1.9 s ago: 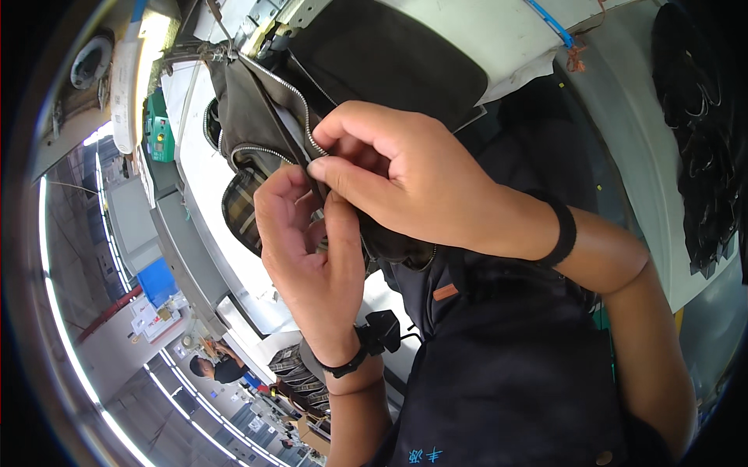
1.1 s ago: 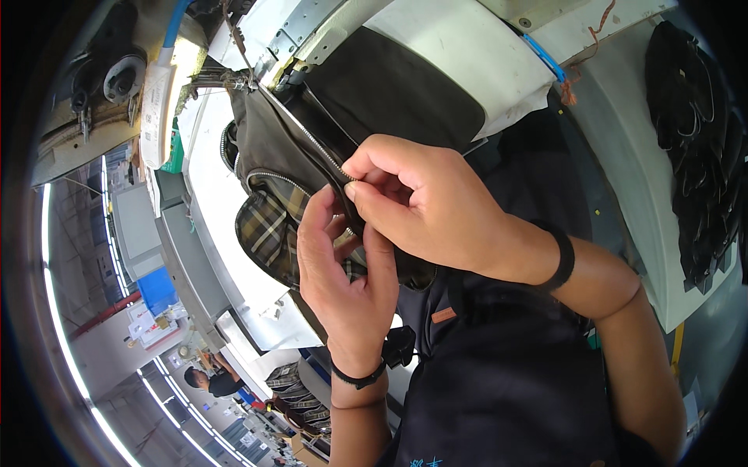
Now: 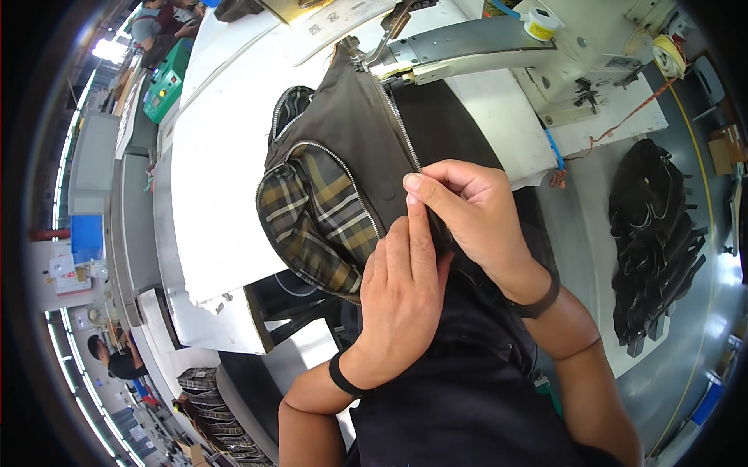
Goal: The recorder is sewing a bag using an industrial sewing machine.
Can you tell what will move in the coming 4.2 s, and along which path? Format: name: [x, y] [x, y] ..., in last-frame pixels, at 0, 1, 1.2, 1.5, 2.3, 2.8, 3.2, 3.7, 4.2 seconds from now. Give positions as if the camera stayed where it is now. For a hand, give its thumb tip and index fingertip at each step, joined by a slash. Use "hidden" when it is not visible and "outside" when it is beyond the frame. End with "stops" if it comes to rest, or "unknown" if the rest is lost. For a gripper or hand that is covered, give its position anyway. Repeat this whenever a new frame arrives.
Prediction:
dark olive zippered bag with plaid lining: [365, 169] [358, 166] [361, 166] [352, 170] [356, 167] [350, 175] [372, 196] stops
left hand: [439, 254]/[414, 196] [294, 226]/[257, 186] [244, 229]/[210, 187] [237, 225]/[212, 184] [278, 170]/[260, 146] [265, 157]/[257, 158] [373, 183]/[398, 164] [377, 164]/[395, 148] [381, 162]/[399, 147]
right hand: [410, 179]/[408, 187] [396, 193]/[395, 203] [404, 192]/[401, 201] [397, 193]/[391, 201] [398, 203]/[408, 212] [394, 198]/[406, 208] [395, 195]/[400, 194] [402, 185]/[394, 184] [414, 182]/[401, 181]

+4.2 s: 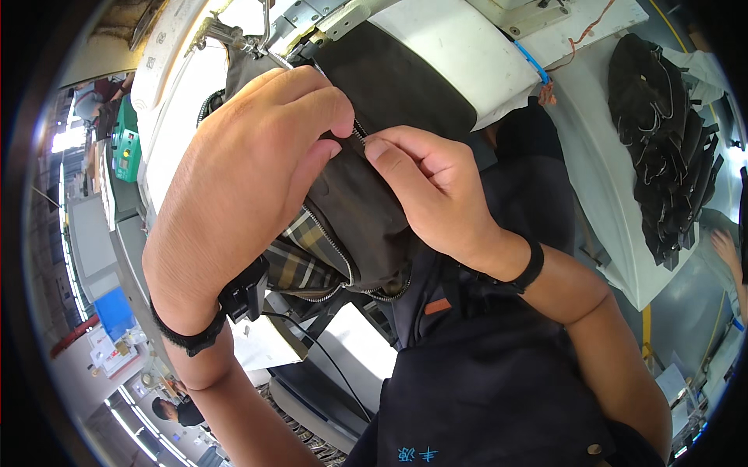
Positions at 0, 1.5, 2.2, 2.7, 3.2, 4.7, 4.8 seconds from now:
dark olive zippered bag with plaid lining: [330, 184] [310, 176] [296, 165] [306, 163] [309, 162] [300, 160] [302, 158]
left hand: [318, 147]/[330, 122] [287, 155]/[290, 93] [224, 267]/[206, 214] [249, 259]/[234, 205] [249, 258]/[235, 205] [240, 262]/[223, 207] [236, 263]/[221, 207]
right hand: [367, 152]/[355, 155] [348, 158]/[360, 178] [338, 171]/[360, 203] [339, 176]/[354, 188] [348, 158]/[375, 184] [352, 176]/[386, 201] [355, 173]/[396, 205]

